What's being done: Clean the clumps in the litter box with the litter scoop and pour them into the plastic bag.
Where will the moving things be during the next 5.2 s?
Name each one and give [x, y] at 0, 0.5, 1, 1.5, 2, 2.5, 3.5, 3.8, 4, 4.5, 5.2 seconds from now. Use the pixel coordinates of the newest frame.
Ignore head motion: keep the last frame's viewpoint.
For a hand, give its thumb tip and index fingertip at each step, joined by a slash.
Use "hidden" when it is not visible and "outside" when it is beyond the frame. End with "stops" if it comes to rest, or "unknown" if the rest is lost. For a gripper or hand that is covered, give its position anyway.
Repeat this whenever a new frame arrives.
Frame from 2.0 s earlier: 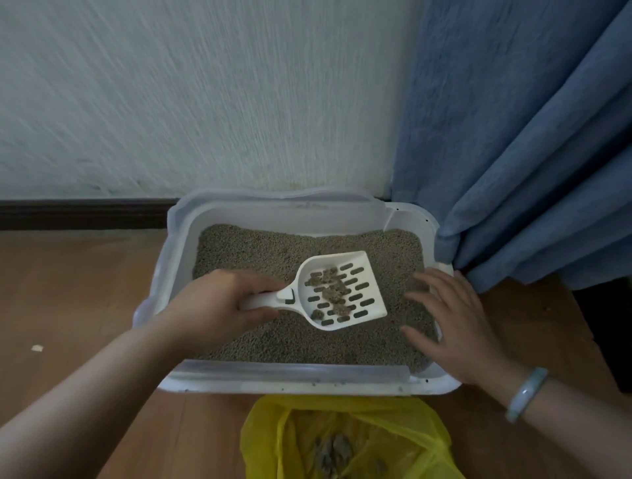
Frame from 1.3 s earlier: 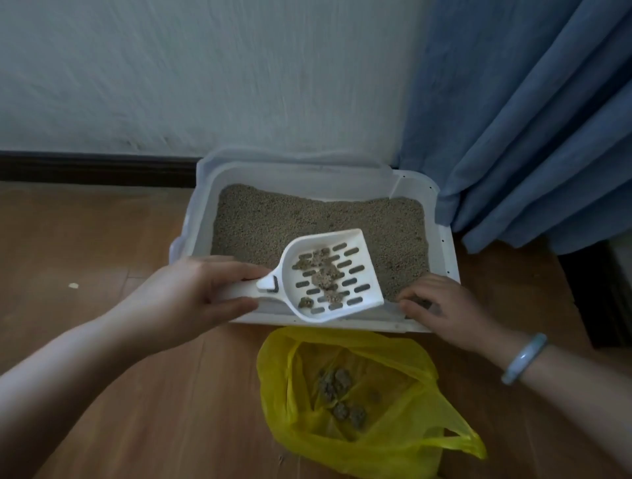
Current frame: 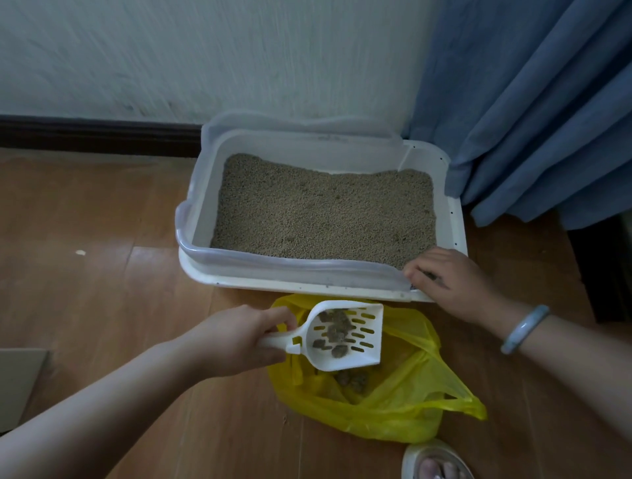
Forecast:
white slotted litter scoop: [324, 338] [325, 339] [328, 354] [334, 342] [345, 251] [341, 181] [364, 216] [412, 219] [403, 237] [377, 245] [334, 252]
left hand: [287, 357]/[290, 330] [294, 348]/[288, 342] [300, 352]/[284, 322] [300, 349]/[293, 326] [313, 255]/[309, 273] [335, 196]/[343, 206] [304, 231]/[297, 224] [315, 239]/[306, 234] [296, 228]/[300, 230] [255, 204]/[243, 176] [236, 197]/[231, 180]
right hand: [405, 268]/[401, 275] [405, 266]/[400, 276] [406, 268]/[400, 276] [406, 266]/[400, 276] [407, 265]/[407, 281] [370, 233]/[360, 224] [417, 219]/[392, 208] [445, 202]/[437, 208] [446, 212]/[435, 222] [420, 241]/[398, 238] [371, 256]/[344, 241]

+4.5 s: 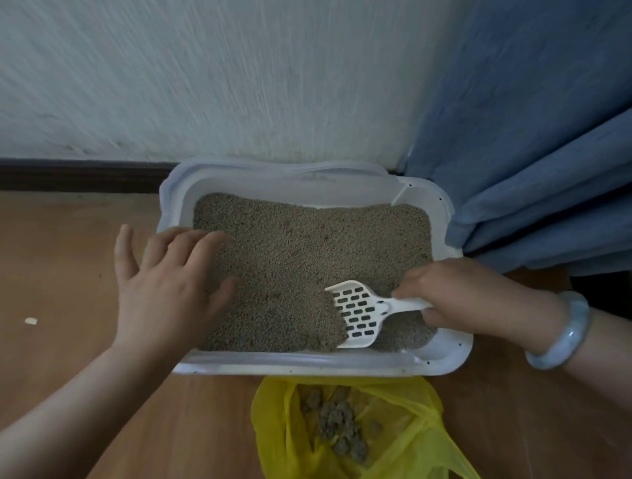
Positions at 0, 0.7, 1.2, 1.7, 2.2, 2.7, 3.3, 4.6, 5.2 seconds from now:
white slotted litter scoop: [373, 310] [326, 316] [295, 318] [292, 269] [298, 275] [322, 280] [258, 300] [292, 278] [380, 327]
left hand: [231, 282]/[216, 244] [209, 277]/[202, 250] [201, 276]/[201, 249] [219, 279]/[202, 247] [210, 275]/[194, 243] [192, 275]/[178, 236] [186, 275]/[178, 235] [214, 280]/[185, 242] [267, 334]/[241, 291]
right hand: [421, 309]/[396, 301] [367, 321]/[336, 302] [339, 331]/[316, 307] [339, 294]/[318, 268] [353, 297]/[333, 273] [374, 298]/[352, 274] [302, 308]/[281, 291] [337, 309]/[318, 282] [441, 386]/[418, 350]

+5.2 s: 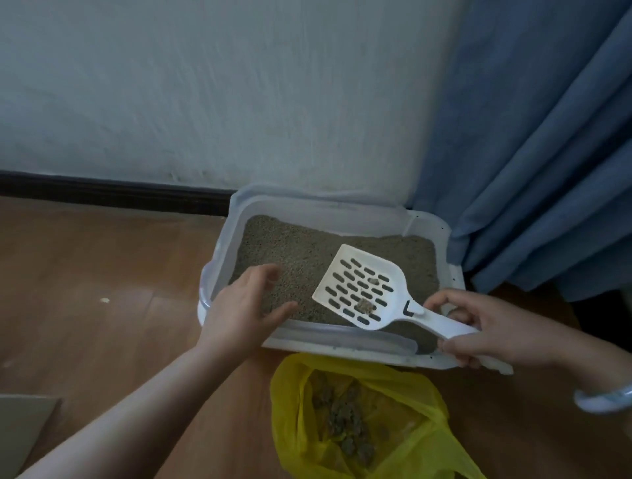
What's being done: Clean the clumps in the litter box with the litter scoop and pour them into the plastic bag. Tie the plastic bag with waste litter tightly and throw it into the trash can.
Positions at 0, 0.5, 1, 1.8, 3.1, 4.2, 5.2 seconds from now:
white slotted litter scoop: [387, 298] [392, 398] [384, 414] [372, 415] [385, 285] [531, 375] [507, 376]
left hand: [297, 302]/[281, 268] [304, 313]/[288, 281] [305, 318]/[291, 288] [303, 318]/[290, 288] [306, 315]/[293, 289] [423, 352]/[409, 329] [381, 389]/[378, 334]
right hand: [437, 348]/[417, 318] [462, 433]/[430, 398] [434, 434]/[421, 417] [433, 425]/[430, 398] [422, 315]/[412, 293] [546, 443]/[560, 433] outside/[459, 443]

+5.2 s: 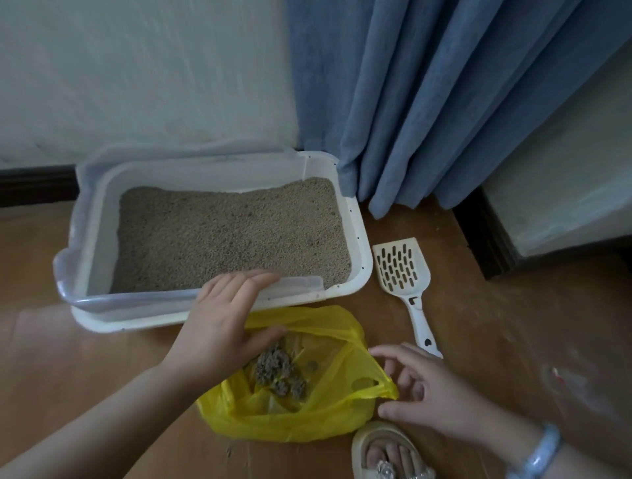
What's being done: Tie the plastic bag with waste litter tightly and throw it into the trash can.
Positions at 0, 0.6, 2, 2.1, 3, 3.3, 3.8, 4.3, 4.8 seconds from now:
yellow plastic bag: [291, 375] [282, 376] [289, 386] [289, 388] [289, 387] [296, 386] [301, 384] [307, 374] [281, 372]
left hand: [286, 328]/[277, 278] [218, 359]/[204, 329] [292, 324]/[291, 303] [297, 347]/[302, 311] [294, 326]/[317, 316] [296, 321]/[318, 316] [312, 305]/[315, 313] [303, 298]/[304, 336] [293, 297]/[306, 299]
right hand: [377, 412]/[365, 351] [319, 364]/[317, 367] [295, 326]/[302, 328] [298, 328]/[297, 326] [313, 310]/[291, 295] [312, 322]/[304, 306] [317, 304]/[313, 300] [339, 280]/[331, 261] [288, 346]/[308, 332]

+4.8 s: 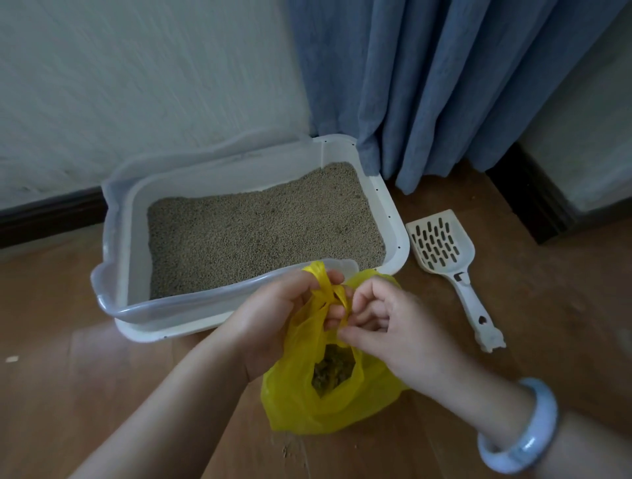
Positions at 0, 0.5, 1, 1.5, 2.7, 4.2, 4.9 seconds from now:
yellow plastic bag: [328, 365] [324, 365] [338, 348] [349, 348] [364, 356] [372, 356] [431, 368]
left hand: [331, 282]/[345, 284] [348, 321]/[343, 297] [329, 276]/[342, 280] [329, 291]/[350, 282] [349, 320]/[326, 298] [364, 301]/[365, 302] [423, 245]/[407, 176]
right hand: [333, 335]/[353, 317] [330, 314]/[339, 288] [343, 280]/[329, 274] [382, 249]/[378, 235] [375, 303]/[368, 309] [358, 298]/[358, 292] [390, 247]/[360, 270]

